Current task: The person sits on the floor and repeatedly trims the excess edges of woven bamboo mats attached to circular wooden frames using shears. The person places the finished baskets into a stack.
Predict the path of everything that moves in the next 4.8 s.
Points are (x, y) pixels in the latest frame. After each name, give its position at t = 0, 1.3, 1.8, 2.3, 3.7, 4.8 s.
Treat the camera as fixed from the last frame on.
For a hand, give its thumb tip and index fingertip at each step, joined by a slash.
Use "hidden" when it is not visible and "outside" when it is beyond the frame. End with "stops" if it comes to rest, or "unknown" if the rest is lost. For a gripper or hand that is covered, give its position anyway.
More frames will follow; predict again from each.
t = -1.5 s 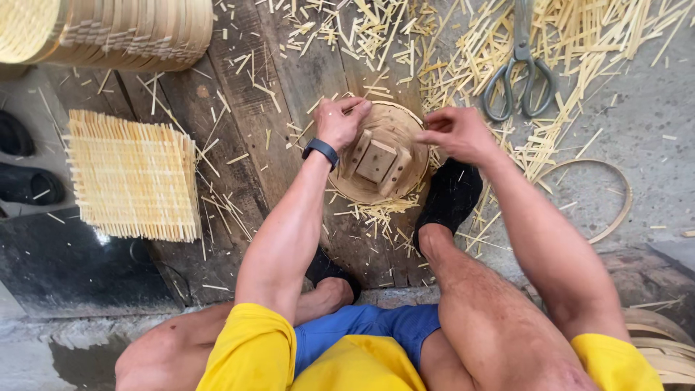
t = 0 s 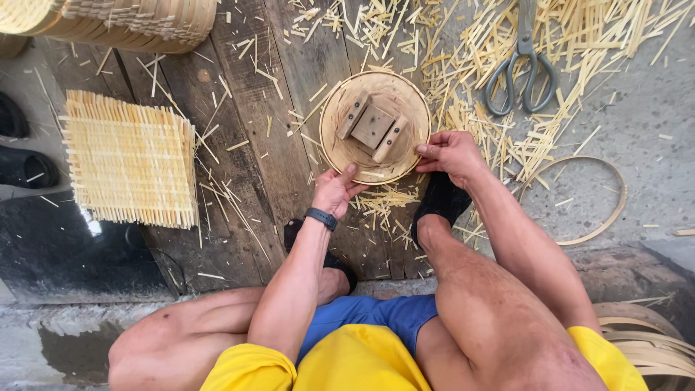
round woven bamboo basket: (375, 128) (375, 129) (404, 104) (406, 81) (285, 84) (382, 72)
round wooden mold with handle: (375, 127) (377, 124) (424, 113) (424, 93) (419, 162) (328, 137)
large gray metal shears: (523, 54) (467, 128) (529, 84) stops
left hand: (351, 167)/(353, 165) (351, 160)/(354, 160) (370, 155)/(358, 111) (368, 136)/(358, 111) (183, 97)/(209, 79) (355, 144)/(367, 128)
right hand: (418, 148)/(419, 147) (481, 144)/(495, 140) (411, 154)/(457, 78) (404, 130)/(451, 87) (509, 145)/(473, 129) (440, 152)/(438, 146)

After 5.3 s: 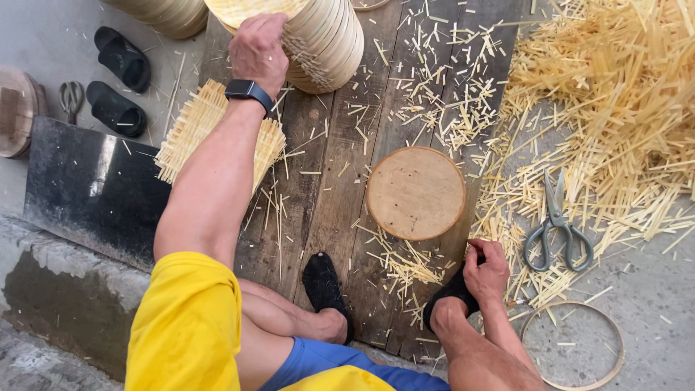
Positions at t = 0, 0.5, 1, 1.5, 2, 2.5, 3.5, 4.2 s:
round woven bamboo basket: (258, 5) (257, 11) (254, 30) hidden hidden hidden hidden hidden
square woven bamboo mat: (206, 136) (206, 136) (206, 136) (218, 145) (336, 170) (421, 220) (425, 190) (419, 194)
square woven bamboo mat: hidden hidden hidden hidden (226, 138) (410, 92) stops
thin bamboo hoop: (572, 345) (572, 345) (572, 345) (572, 345) (572, 345) (572, 345) (572, 345) (630, 351)
left hand: (270, 30)/(284, 13) (268, 40)/(281, 27) (282, 82)/(278, 57) (251, 169)/(243, 165) (365, 235)/(375, 206) (380, 195)/(366, 173) (376, 193)/(368, 181) (355, 170)/(330, 150)
right hand: (473, 248)/(472, 241) (473, 248)/(473, 241) (475, 247)/(474, 240) (475, 246)/(474, 240) (496, 225)/(481, 222) (470, 230)/(469, 222) (462, 214)/(470, 209) (567, 332)/(572, 332)

